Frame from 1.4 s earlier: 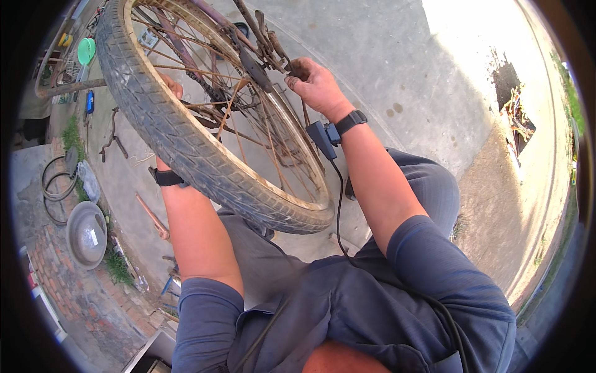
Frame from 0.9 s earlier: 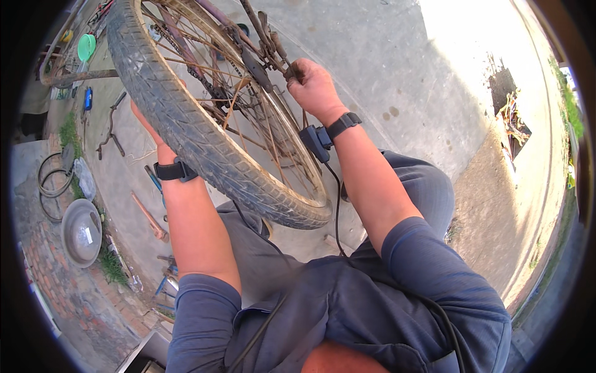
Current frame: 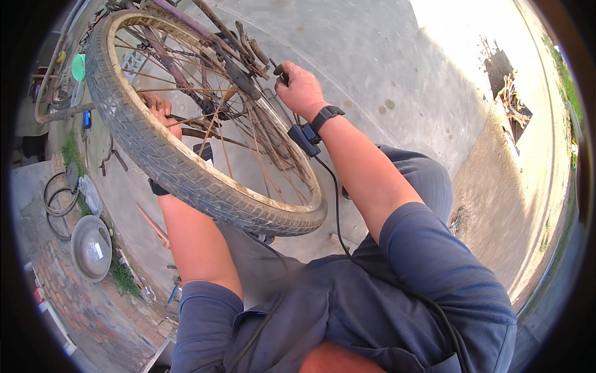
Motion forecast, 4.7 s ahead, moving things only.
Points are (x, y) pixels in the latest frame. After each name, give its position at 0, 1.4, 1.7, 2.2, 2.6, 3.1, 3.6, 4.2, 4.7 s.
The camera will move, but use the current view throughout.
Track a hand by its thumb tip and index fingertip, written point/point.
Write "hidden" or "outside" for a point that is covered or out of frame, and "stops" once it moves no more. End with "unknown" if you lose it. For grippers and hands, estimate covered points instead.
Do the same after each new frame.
rusty U-shaped kickstand: (56, 51) (54, 50) (50, 88) (56, 83) (77, 60) (61, 68) (90, 66) (130, 78) (121, 81)
left hand: (133, 90)/(141, 94) (128, 80)/(140, 90) (141, 84)/(144, 77) (149, 84)/(155, 78) (171, 96)/(181, 88) (177, 106)/(180, 98) (197, 125)/(206, 116) (211, 132)/(202, 121) (211, 126)/(202, 112)
right hand: (280, 82)/(279, 73) (255, 90)/(267, 78) (242, 98)/(267, 81) (245, 91)/(269, 79) (244, 92)/(267, 76) (245, 93)/(267, 78) (244, 91)/(262, 71) (244, 91)/(258, 68) (248, 89)/(262, 65)

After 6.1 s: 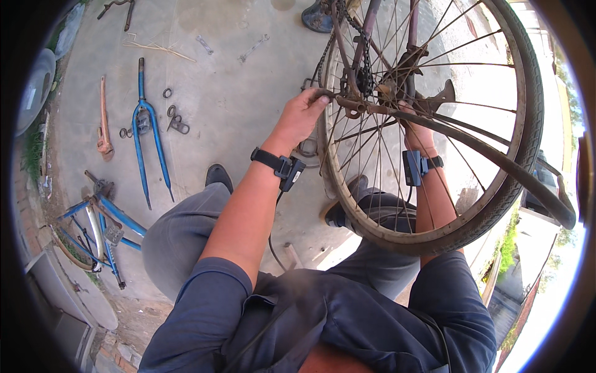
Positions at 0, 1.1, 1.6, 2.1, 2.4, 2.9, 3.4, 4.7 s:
rusty U-shaped kickstand: (563, 200) (568, 228) (570, 231) (571, 232) (570, 229) (570, 226) (569, 231) (567, 232)
left hand: (327, 98)/(330, 96) (339, 98)/(344, 97) (343, 99)/(350, 93) (349, 95)/(352, 94) (347, 96)/(348, 94) (343, 98)/(348, 92) (334, 91)/(335, 86) (337, 93)/(335, 99)

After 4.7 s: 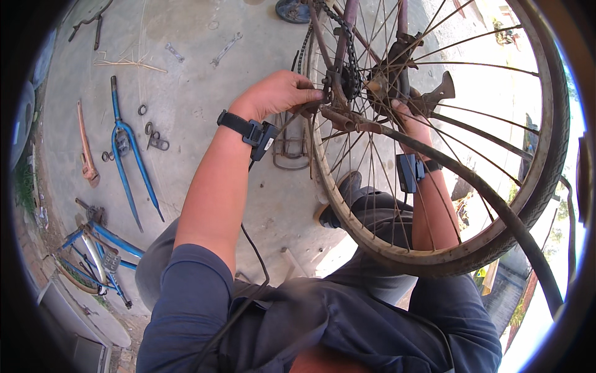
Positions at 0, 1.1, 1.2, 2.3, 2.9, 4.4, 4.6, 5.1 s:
rusty purple bicycle: (380, 76) (380, 74) (379, 74) (379, 74) (362, 65) (372, 70) (365, 66) (362, 66)
rusty U-shaped kickstand: (570, 238) (571, 234) (572, 234) (572, 215) (454, 140) (397, 134) (399, 134) (404, 124)
left hand: (320, 93)/(318, 100) (297, 56)/(304, 68) (297, 56)/(304, 68) (299, 66)/(306, 75) (295, 72)/(287, 76) (322, 104)/(312, 84) (322, 107)/(307, 82) (313, 101)/(305, 83)
right hand: (393, 101)/(399, 85) (393, 101)/(400, 85) (393, 100)/(401, 85) (394, 102)/(398, 86) (375, 90)/(374, 83) (383, 92)/(383, 80) (373, 87)/(378, 75) (372, 88)/(376, 74)

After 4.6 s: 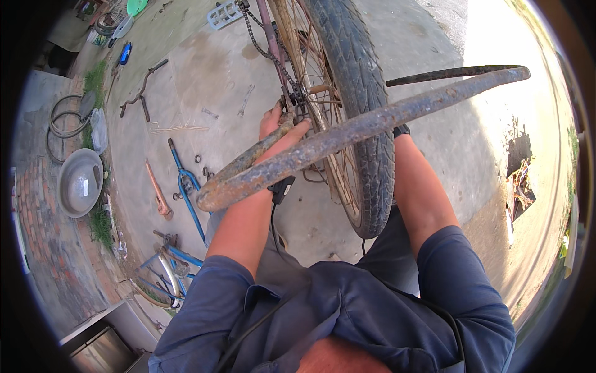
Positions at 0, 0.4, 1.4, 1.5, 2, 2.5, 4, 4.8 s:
rusty purple bicycle: (324, 76) (326, 77) (290, 76) (289, 74) (285, 74) (282, 72) (286, 78) (287, 76)
rusty U-shaped kickstand: (382, 119) (386, 108) (206, 17) (189, 10) outside outside (334, 194) (343, 151)
left hand: (304, 122)/(291, 108) (300, 120)/(291, 109) (284, 117)/(276, 117) (282, 118)/(272, 112) (274, 117)/(268, 115) (272, 117)/(266, 115) (285, 117)/(274, 111) (282, 116)/(271, 110)
right hand: (335, 91)/(339, 79) (341, 91)/(343, 77) (328, 102)/(337, 78) (328, 102)/(334, 78) (326, 107)/(322, 88) (331, 95)/(326, 88) (335, 111)/(343, 112) (333, 121)/(344, 122)

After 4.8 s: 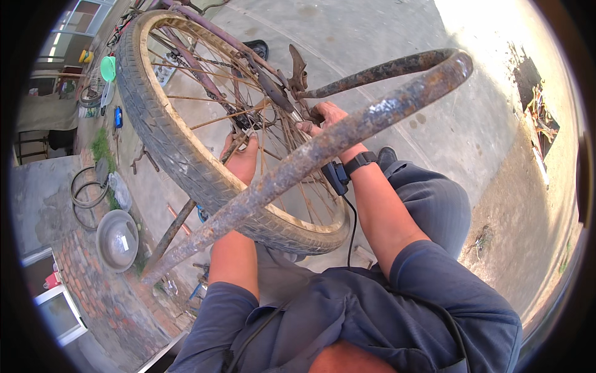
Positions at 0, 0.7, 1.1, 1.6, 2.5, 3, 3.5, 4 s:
rusty purple bicycle: (240, 98) (241, 97) (240, 103) (244, 100) (254, 98) (256, 97) (262, 92) (261, 94)
rusty U-shaped kickstand: (326, 147) (312, 125) (344, 167) (376, 226) (404, 261) (401, 252) (395, 255) (402, 248)
left hand: (251, 137)/(243, 134) (252, 137)/(245, 138) (253, 137)/(247, 134) (256, 138)/(251, 136) (258, 143)/(253, 136) (262, 145)/(253, 136) (268, 141)/(257, 132) (272, 136)/(252, 126)
right hand: (299, 123)/(315, 118) (305, 99)/(308, 92) (301, 92)/(297, 82) (308, 84)/(302, 78) (320, 91)/(314, 88) (313, 94)/(309, 90) (313, 95)/(304, 78) (386, 124)/(371, 121)

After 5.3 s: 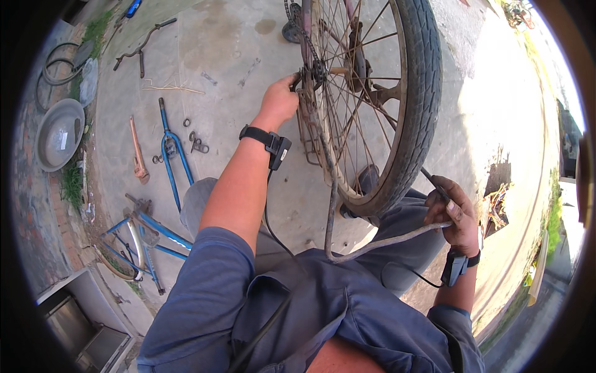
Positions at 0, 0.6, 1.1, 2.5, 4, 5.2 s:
rusty purple bicycle: (343, 67) (347, 71) (345, 86) (347, 95) stops
rusty U-shaped kickstand: (391, 241) (390, 241) (381, 231) (380, 182) (384, 185) (385, 185)
left hand: (293, 92)/(300, 75) (273, 92)/(271, 73) (260, 112)/(254, 90) (222, 160)/(224, 146) (224, 162)/(226, 146) (226, 164)/(229, 147)
right hand: (451, 203)/(435, 179) (466, 206)/(434, 174) (476, 181)/(433, 161) (467, 178)/(432, 157) stops

